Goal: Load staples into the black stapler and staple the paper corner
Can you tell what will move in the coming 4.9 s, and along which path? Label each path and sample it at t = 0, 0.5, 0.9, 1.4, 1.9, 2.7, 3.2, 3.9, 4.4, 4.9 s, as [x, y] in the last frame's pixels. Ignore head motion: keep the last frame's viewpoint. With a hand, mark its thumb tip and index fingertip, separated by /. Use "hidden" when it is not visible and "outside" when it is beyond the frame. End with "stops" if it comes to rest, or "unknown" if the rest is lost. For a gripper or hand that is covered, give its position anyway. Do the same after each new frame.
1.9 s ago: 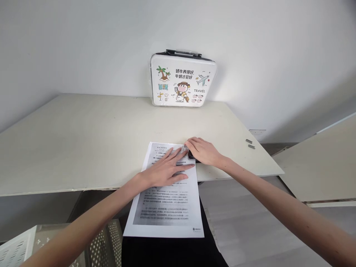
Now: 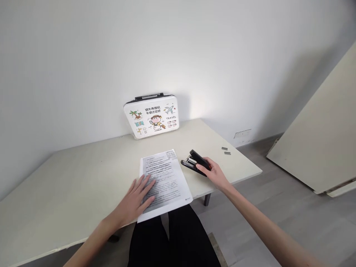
black stapler with orange button: [196, 163] [203, 164] [196, 170] [154, 183] [154, 182] [145, 185] [150, 188] [159, 184] [146, 176] [126, 159]
printed paper sheets: [163, 183] [193, 155] [198, 158] stops
left hand: [153, 198]/[156, 179] [191, 169]/[189, 157] [168, 179]/[169, 168] [132, 186]/[136, 179] [126, 187]/[129, 182] [122, 184]/[129, 181] [134, 181]/[137, 175] [132, 184]/[134, 180] [135, 190]/[135, 180] [116, 190]/[118, 185]
right hand: [198, 164]/[197, 163] [204, 166]/[204, 163] [197, 172]/[197, 168] [155, 185]/[157, 179] [164, 173]/[161, 172] [154, 185]/[148, 183] [162, 188]/[147, 193] [173, 185]/[159, 183] [147, 179]/[149, 172] [128, 161]/[128, 156]

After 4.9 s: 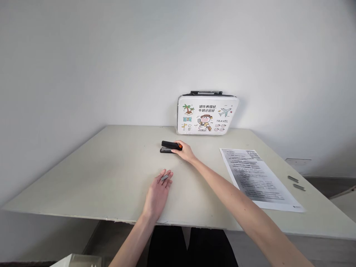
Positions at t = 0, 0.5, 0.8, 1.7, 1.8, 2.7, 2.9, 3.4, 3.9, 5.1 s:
printed paper sheets: [255, 177] [255, 177] [255, 177] [255, 177] [255, 169] [186, 185] [178, 182] [170, 183] stops
strip of staples: [165, 178] [189, 178] [188, 169] [188, 147] stops
left hand: [163, 175]/[165, 171] [190, 171]/[199, 171] [214, 182]/[214, 178] [180, 155]/[177, 149] [179, 158]/[177, 152] [174, 173]/[171, 162] [170, 171]/[168, 161] [164, 169]/[158, 157] [162, 173]/[161, 161] [160, 173]/[159, 163]
right hand: [173, 149]/[173, 143] [195, 182]/[190, 181] [263, 182]/[257, 178] [278, 187]/[270, 173] [272, 191]/[264, 175] [217, 213]/[207, 192] [239, 210]/[226, 194] [305, 195]/[314, 183] [243, 159]/[243, 153] [194, 147]/[190, 143]

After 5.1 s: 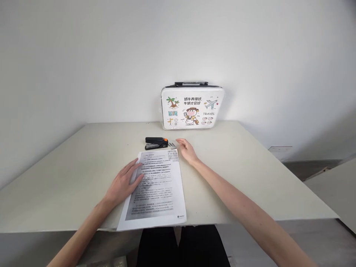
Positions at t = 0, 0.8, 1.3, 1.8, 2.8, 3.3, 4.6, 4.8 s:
black stapler with orange button: [156, 142] [156, 142] [156, 142] [156, 142] [156, 142] [156, 142] [156, 142] [149, 143]
left hand: [143, 175]/[142, 164] [130, 177]/[129, 164] [120, 189]/[119, 174] [122, 193]/[124, 175] [122, 192]/[121, 174] stops
right hand: [180, 145]/[175, 141] [237, 180]/[229, 173] [238, 180]/[231, 178] [239, 180]/[231, 179] [233, 177]/[226, 176] [177, 151]/[174, 143] [163, 141]/[161, 136] [151, 146]/[148, 140]

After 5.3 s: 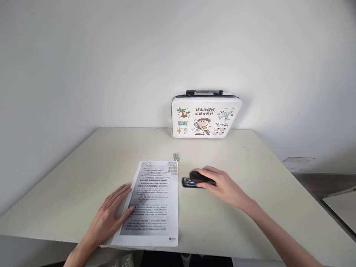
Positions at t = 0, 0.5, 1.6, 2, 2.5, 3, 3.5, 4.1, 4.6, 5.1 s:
black stapler with orange button: [199, 179] [226, 195] [229, 194] stops
strip of staples: [178, 157] [178, 157] [178, 157] [178, 157] [187, 162] [199, 170] [208, 191] stops
left hand: [130, 207]/[131, 188] [176, 202]/[183, 190] [212, 195]/[212, 192] [192, 176]/[191, 173] [182, 157]/[182, 158] [204, 165]/[203, 165] [209, 194]/[207, 190] [207, 195]/[206, 192] stops
right hand: [199, 183]/[192, 175] [229, 199]/[220, 189] [247, 192]/[238, 188] stops

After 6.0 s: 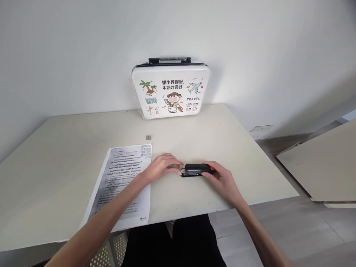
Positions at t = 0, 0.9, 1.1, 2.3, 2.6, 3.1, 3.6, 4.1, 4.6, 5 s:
black stapler with orange button: [197, 170] [197, 171] [196, 172] [192, 172] [188, 171] stops
printed paper sheets: [122, 184] [119, 188] [129, 196] [158, 208] [161, 208] [165, 207] stops
left hand: [184, 174]/[185, 169] [134, 230]/[137, 198] [126, 233]/[148, 211] [179, 200]/[188, 181] unknown
right hand: [204, 171]/[202, 167] [203, 174]/[202, 169] [202, 174]/[202, 170] [193, 160]/[189, 159] [184, 155]/[180, 158] [183, 158]/[180, 159] [182, 160]/[180, 159] [183, 158]/[180, 159] [182, 161]/[179, 158] [184, 159]/[180, 156]

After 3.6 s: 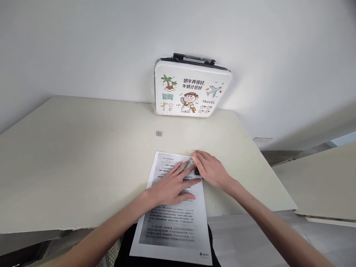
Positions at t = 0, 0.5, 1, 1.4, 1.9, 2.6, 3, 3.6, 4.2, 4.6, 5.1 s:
black stapler with orange button: [198, 171] [199, 171] [197, 172] [199, 171] [210, 174] [210, 173] [210, 173] [210, 173] [210, 173] [211, 175] [227, 188]
printed paper sheets: [174, 204] [174, 204] [174, 204] [174, 204] [158, 203] [155, 197] [155, 197] [155, 197] [155, 197] [157, 198] [200, 180]
left hand: [195, 200]/[203, 181] [195, 200]/[202, 181] [195, 199]/[203, 181] [194, 198]/[202, 180] [176, 191]/[185, 177] [144, 180]/[148, 163] [144, 179]/[147, 162] [144, 179]/[146, 161] [144, 178]/[147, 160] [131, 213]/[138, 188] [186, 201]/[189, 174]
right hand: [196, 158]/[191, 157] [199, 157]/[192, 157] [195, 160]/[190, 157] [198, 158]/[192, 155] [217, 180]/[215, 172] [220, 178]/[216, 172] [219, 178]/[216, 172] [220, 178]/[217, 172] [219, 178]/[216, 172] [218, 180]/[217, 173] [237, 198]/[235, 189]

